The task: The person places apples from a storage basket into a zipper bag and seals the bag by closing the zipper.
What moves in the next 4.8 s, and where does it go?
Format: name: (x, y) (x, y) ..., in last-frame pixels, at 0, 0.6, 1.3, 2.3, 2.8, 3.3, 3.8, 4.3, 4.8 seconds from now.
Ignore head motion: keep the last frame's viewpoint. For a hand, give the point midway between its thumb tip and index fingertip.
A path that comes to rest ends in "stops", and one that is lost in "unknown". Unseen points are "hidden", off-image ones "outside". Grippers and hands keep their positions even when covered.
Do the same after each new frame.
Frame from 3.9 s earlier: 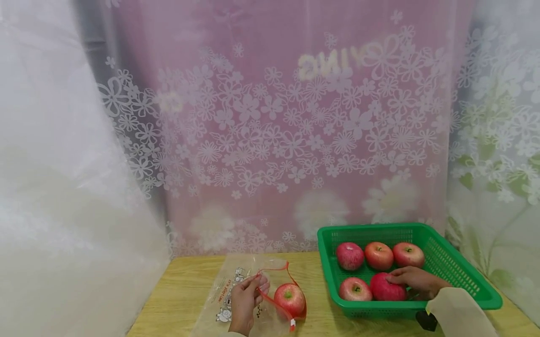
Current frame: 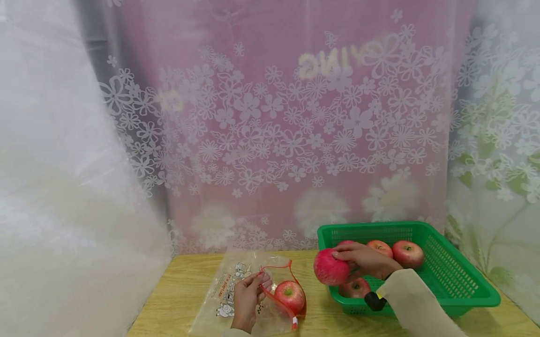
deep red apple: (332, 267) (322, 269) (306, 272) (291, 279) (288, 281) stops
right hand: (338, 251) (327, 253) (310, 257) (295, 266) (292, 268) (291, 268) (292, 264) (301, 260) (315, 276)

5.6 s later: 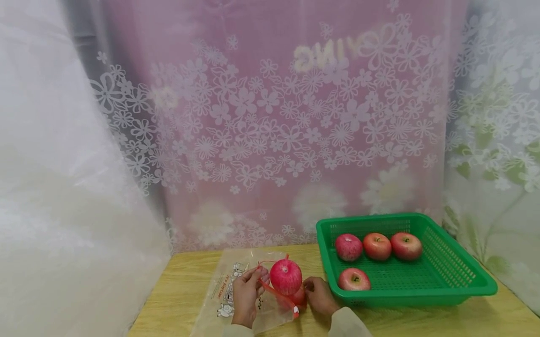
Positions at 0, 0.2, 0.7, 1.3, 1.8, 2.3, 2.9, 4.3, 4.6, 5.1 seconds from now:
clear zipper bag with red zip: (253, 290) (253, 289) (253, 289) (254, 289) (254, 289) (254, 291) (255, 290) (256, 281) (255, 273) (259, 272)
red-yellow apple: (290, 301) (290, 301) (290, 301) (290, 301) (290, 301) (288, 298) (267, 288) (251, 294) (244, 304) (243, 305)
deep red apple: (286, 276) (286, 276) (286, 276) (286, 276) (286, 276) (283, 278) (288, 285) (262, 277) (260, 277) (263, 283)
left hand: (267, 266) (268, 266) (268, 266) (267, 265) (266, 265) (263, 264) (258, 263) (237, 249) (235, 244) (239, 245)
right hand: (310, 288) (309, 289) (307, 288) (310, 288) (312, 287) (310, 286) (306, 279) (293, 251) (293, 245) (294, 245)

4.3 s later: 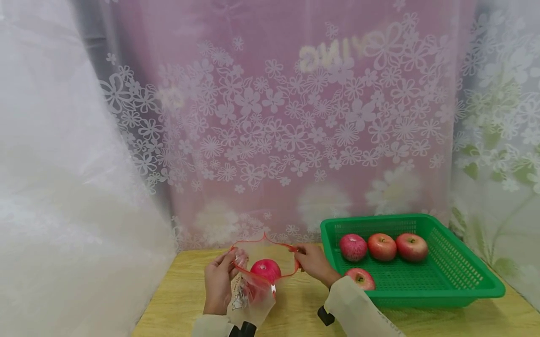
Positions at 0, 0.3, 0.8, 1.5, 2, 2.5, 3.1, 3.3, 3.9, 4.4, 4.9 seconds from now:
red-yellow apple: (256, 292) (249, 301) stops
right hand: (297, 251) (297, 245) (298, 244) (307, 244) (313, 243) (319, 243) (328, 244) (331, 244) (341, 245) (346, 247) (351, 251)

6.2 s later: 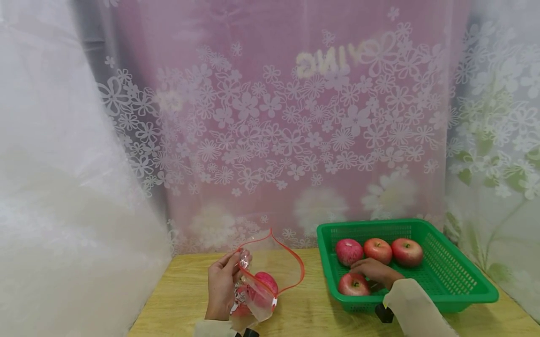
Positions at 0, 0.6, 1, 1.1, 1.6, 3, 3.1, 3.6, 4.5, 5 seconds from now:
clear zipper bag with red zip: (265, 276) (265, 276) (264, 277) (264, 277) (266, 277) (273, 268) (273, 269) (269, 273) (267, 277) (267, 277)
pale red apple: (354, 286) (354, 286) (354, 286) (354, 286) (354, 287) (356, 270) (355, 270) (354, 276) (358, 278) (357, 274)

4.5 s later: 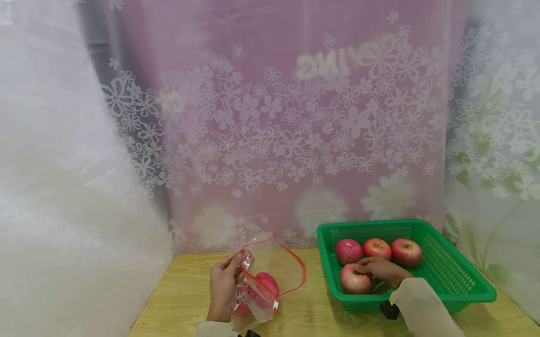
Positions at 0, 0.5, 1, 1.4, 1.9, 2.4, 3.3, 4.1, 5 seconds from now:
pale red apple: (356, 280) (356, 276) (354, 271) (351, 266) (346, 262) (340, 259) (313, 261) (299, 265) (294, 261)
right hand: (358, 266) (360, 261) (359, 255) (355, 251) (349, 246) (343, 243) (315, 244) (298, 250) (295, 248)

